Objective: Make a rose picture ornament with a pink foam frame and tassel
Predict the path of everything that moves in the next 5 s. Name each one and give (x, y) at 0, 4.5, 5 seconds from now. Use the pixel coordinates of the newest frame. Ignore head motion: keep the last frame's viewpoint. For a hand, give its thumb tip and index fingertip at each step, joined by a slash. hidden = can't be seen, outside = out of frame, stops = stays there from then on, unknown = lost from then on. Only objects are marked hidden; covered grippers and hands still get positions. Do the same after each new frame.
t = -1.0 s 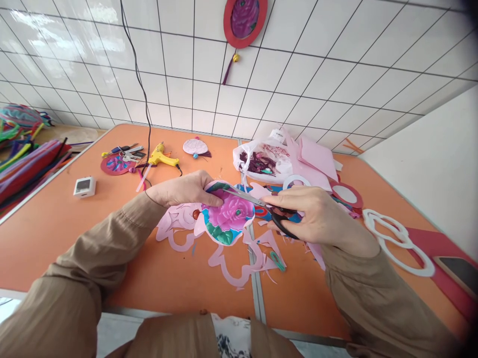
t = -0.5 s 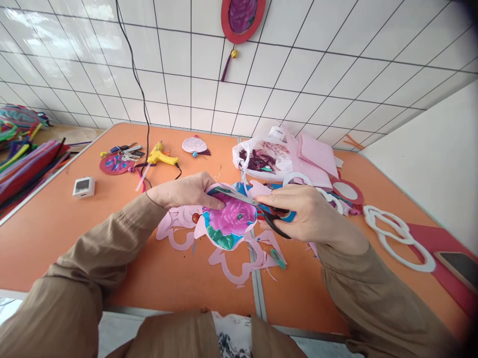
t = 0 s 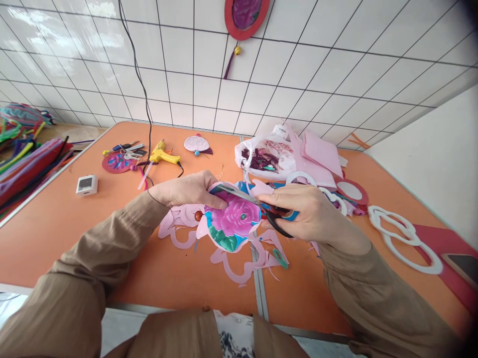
rose picture ornament with pink foam frame: (232, 219) (220, 233) (220, 233)
left hand: (229, 214)/(213, 211) (218, 227)/(206, 219) (216, 227)/(205, 220)

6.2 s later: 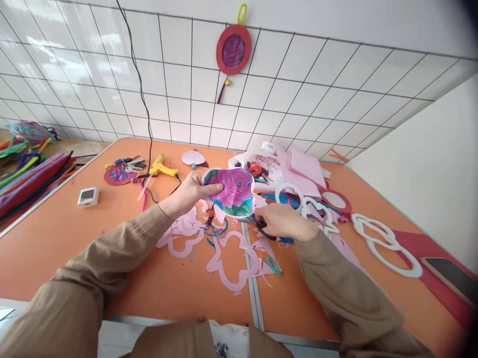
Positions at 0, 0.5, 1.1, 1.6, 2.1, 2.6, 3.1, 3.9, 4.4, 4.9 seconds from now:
rose picture ornament with pink foam frame: (231, 191) (236, 193) (242, 196) (240, 213) (240, 215) (236, 211) (234, 210) (235, 206) stops

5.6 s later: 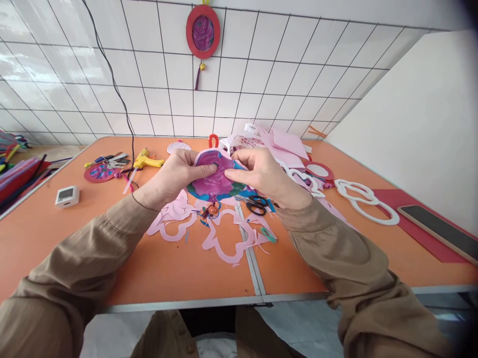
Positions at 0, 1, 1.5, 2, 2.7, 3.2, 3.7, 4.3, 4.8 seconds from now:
rose picture ornament with pink foam frame: (214, 176) (210, 174) (208, 173) (206, 172) (204, 182) (195, 195) (191, 206) stops
black-handled scissors: (252, 202) (252, 202) (248, 202) (249, 201) (261, 187) (284, 205) (275, 204) (273, 206) (271, 205)
right hand: (224, 172)/(244, 174) (243, 182)/(244, 189) (253, 202)/(252, 203) (256, 205)/(247, 199) (259, 207)/(246, 185) (308, 219)/(268, 216) (277, 219)/(259, 221) (281, 212)/(259, 223) (276, 218)/(256, 219)

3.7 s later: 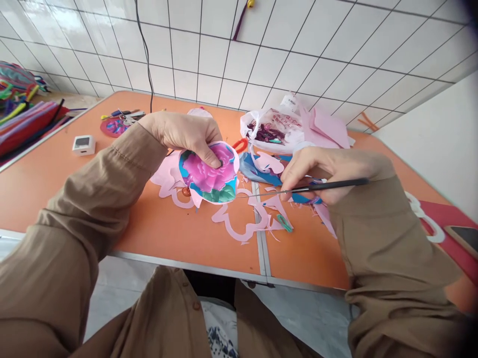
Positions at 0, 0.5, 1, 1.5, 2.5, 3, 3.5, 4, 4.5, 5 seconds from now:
rose picture ornament with pink foam frame: (210, 172) (208, 171) (208, 172) (212, 176) (213, 181) (213, 182) (214, 184) (214, 185) (214, 183) (214, 179)
black-handled scissors: (310, 187) (307, 188) (303, 188) (284, 196) (280, 201) (281, 201) (279, 204) (277, 206) (279, 203) (279, 200)
left hand: (225, 176)/(216, 173) (225, 175)/(212, 170) (221, 176)/(215, 172) (227, 179)/(219, 174) (225, 185)/(217, 178) (224, 187)/(216, 179) (226, 190)/(218, 182) (225, 192)/(210, 180) (219, 183)/(222, 178) (225, 183)/(221, 180)
right hand: (305, 204)/(282, 203) (312, 198)/(283, 204) (303, 204)/(278, 201) (288, 217)/(269, 213) (278, 222)/(266, 217) (279, 223)/(266, 218) (280, 228)/(261, 220) (279, 224)/(263, 220) (278, 227)/(266, 223) (279, 219)/(272, 216)

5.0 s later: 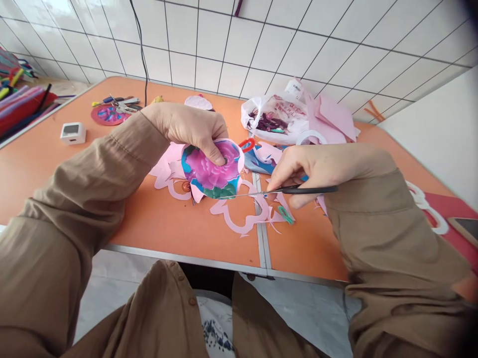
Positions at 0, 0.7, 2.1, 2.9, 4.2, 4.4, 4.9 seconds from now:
rose picture ornament with pink foam frame: (212, 169) (213, 163) (217, 154) (218, 154) (217, 150) (217, 148) (218, 146)
black-handled scissors: (282, 190) (288, 185) (280, 185) (280, 186) (282, 181) (282, 181) (288, 182)
left hand: (224, 173)/(220, 170) (227, 167)/(216, 163) (233, 154)/(224, 154) (231, 153)/(224, 153) (231, 150)/(224, 151) (232, 147)/(224, 148) (230, 142)/(224, 145)
right hand: (282, 211)/(274, 208) (287, 210)/(271, 201) (292, 227)/(275, 201) (271, 209)/(272, 202) (281, 203)/(279, 200) (281, 208)/(282, 200) (290, 212)/(279, 197)

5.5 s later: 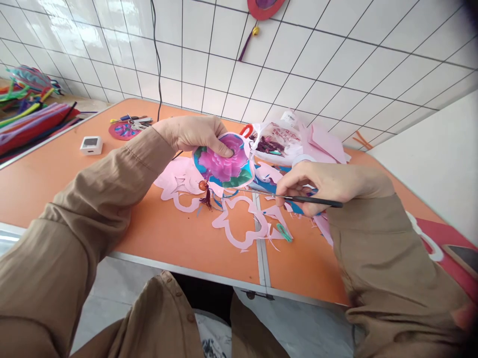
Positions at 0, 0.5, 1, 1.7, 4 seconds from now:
rose picture ornament with pink foam frame: (224, 161) (223, 158) (226, 162) (227, 167) (231, 139)
black-handled scissors: (293, 198) (299, 195) (285, 198) (280, 199) (298, 140)
left hand: (233, 162)/(231, 160) (231, 159)/(226, 156) (235, 160)/(233, 160) (238, 165)/(233, 163) (246, 138)/(240, 135)
right hand: (291, 220)/(281, 212) (300, 208)/(288, 207) (279, 218)/(275, 209) (280, 220)/(269, 211) (285, 155)/(281, 141)

